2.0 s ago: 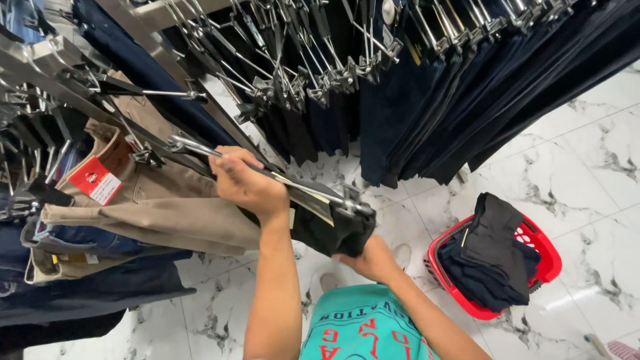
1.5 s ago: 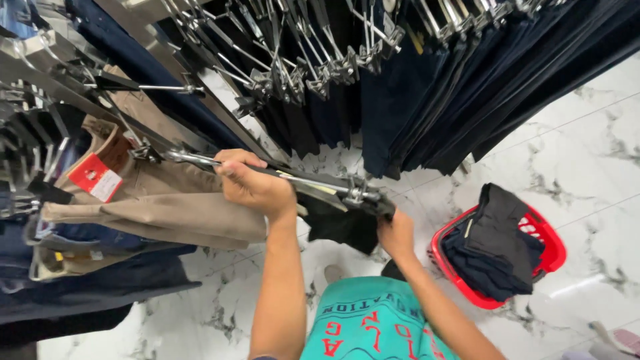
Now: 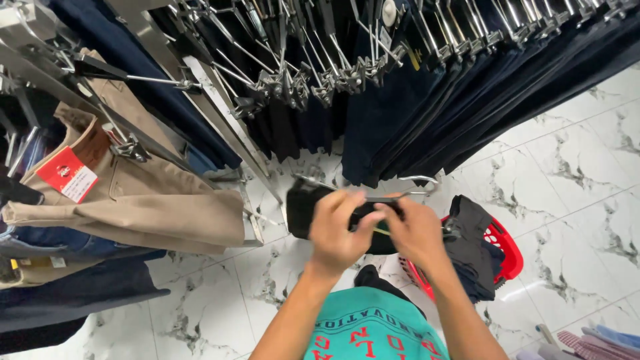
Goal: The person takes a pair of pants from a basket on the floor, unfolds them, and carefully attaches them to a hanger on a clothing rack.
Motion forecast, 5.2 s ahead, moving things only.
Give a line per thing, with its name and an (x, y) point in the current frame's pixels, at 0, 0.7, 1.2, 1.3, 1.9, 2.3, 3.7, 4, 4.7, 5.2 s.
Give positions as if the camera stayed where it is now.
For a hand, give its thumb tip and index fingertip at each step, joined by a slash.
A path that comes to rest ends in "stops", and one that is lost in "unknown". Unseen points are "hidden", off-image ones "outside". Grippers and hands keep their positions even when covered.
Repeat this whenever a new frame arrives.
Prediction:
black pants on a metal clip hanger: (365, 215) (412, 204) (410, 211) (413, 212) (408, 219) (406, 223) (382, 232) (392, 221) (383, 223) (400, 212)
left hand: (372, 208)/(356, 193) (352, 225)/(345, 212) (348, 228)/(341, 199) (357, 240)/(353, 223) (363, 250)/(365, 235) (365, 260)/(363, 262) (298, 258)/(302, 254) (300, 261)/(304, 258) (300, 269)/(303, 262) (298, 272)/(302, 264)
right hand: (383, 208)/(384, 211) (467, 190)/(466, 192) (487, 195)/(484, 194) (488, 196)/(484, 194) (481, 192)/(479, 191) (472, 194)/(479, 193) (408, 214)/(410, 201) (427, 199)/(428, 188) (418, 207)/(416, 193) (432, 192)/(428, 178)

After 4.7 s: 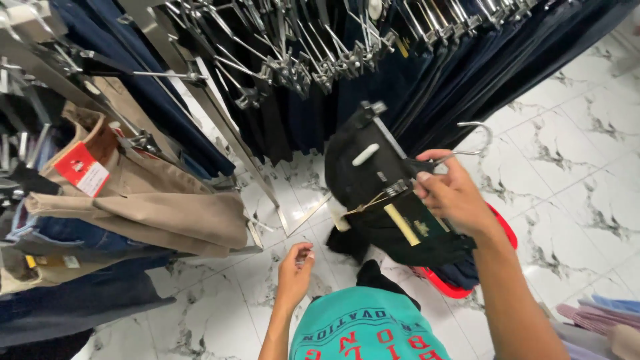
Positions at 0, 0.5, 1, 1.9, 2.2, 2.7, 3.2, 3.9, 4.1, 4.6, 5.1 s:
black pants on a metal clip hanger: (390, 195) (405, 182) (410, 161) (431, 34) (428, 5) outside outside (393, 7) (392, 6) outside (388, 1)
left hand: (311, 255)/(313, 248) (309, 257)/(312, 250) (328, 248)/(332, 243) (453, 96)/(428, 63) (446, 43)/(436, 19) (419, 35)/(391, 6) (402, 32)/(392, 17) (396, 30)/(388, 26) (395, 31)/(386, 26) (393, 31)/(385, 20) (395, 27)/(387, 16)
right hand: (421, 175)/(418, 163) (433, 159)/(428, 147) (428, 130)/(422, 120) (432, 10)/outside outside outside outside outside outside outside outside

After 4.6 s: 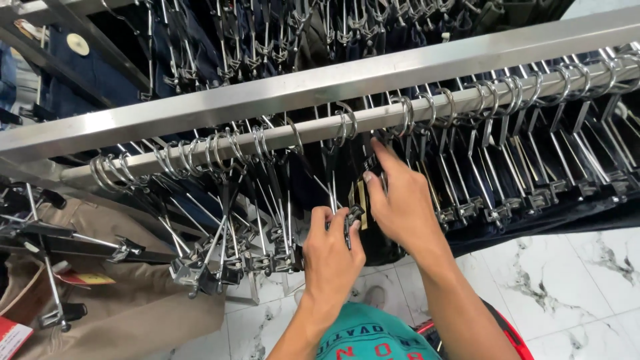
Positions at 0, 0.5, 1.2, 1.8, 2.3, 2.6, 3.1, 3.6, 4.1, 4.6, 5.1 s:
black pants on a metal clip hanger: (358, 192) (354, 186) (352, 203) (354, 198) (356, 191) (357, 190) (356, 193) (340, 198) (329, 192) (310, 207) (324, 207)
left hand: (353, 222)/(347, 207) (353, 223)/(346, 209) (346, 267)/(341, 219) (340, 237)/(343, 221) (357, 258)/(354, 229) (360, 250)/(352, 232) (354, 253)/(350, 231) (344, 252)/(343, 231) (328, 251)/(329, 231) (317, 262)/(318, 239) (331, 261)/(327, 246)
right hand: (370, 173)/(372, 139) (364, 167)/(366, 136) (340, 277)/(338, 213) (353, 255)/(348, 228) (352, 266)/(345, 222) (374, 240)/(345, 211) (368, 245)/(353, 231) (357, 240)/(336, 232) (348, 244)/(330, 232) (325, 254)/(319, 237) (343, 240)/(334, 226)

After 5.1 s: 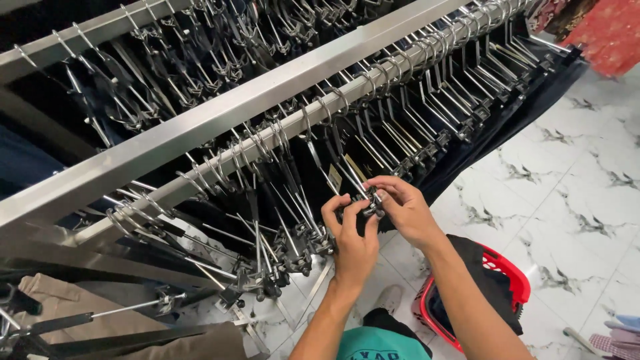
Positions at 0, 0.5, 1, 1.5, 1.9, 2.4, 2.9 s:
black pants on a metal clip hanger: (350, 172) (354, 169) (359, 165) (358, 167) (365, 167) (363, 165) (353, 167)
left hand: (375, 214)/(368, 202) (376, 207)/(375, 209) (379, 210)/(377, 197) (363, 216)/(369, 194) (367, 211)/(370, 191) (379, 206)/(372, 190) (388, 221)/(372, 200)
right hand: (378, 191)/(364, 184) (379, 186)/(366, 179) (381, 185)/(371, 181) (380, 190)/(370, 179) (385, 205)/(376, 181) (394, 204)/(379, 181) (388, 197)/(370, 185)

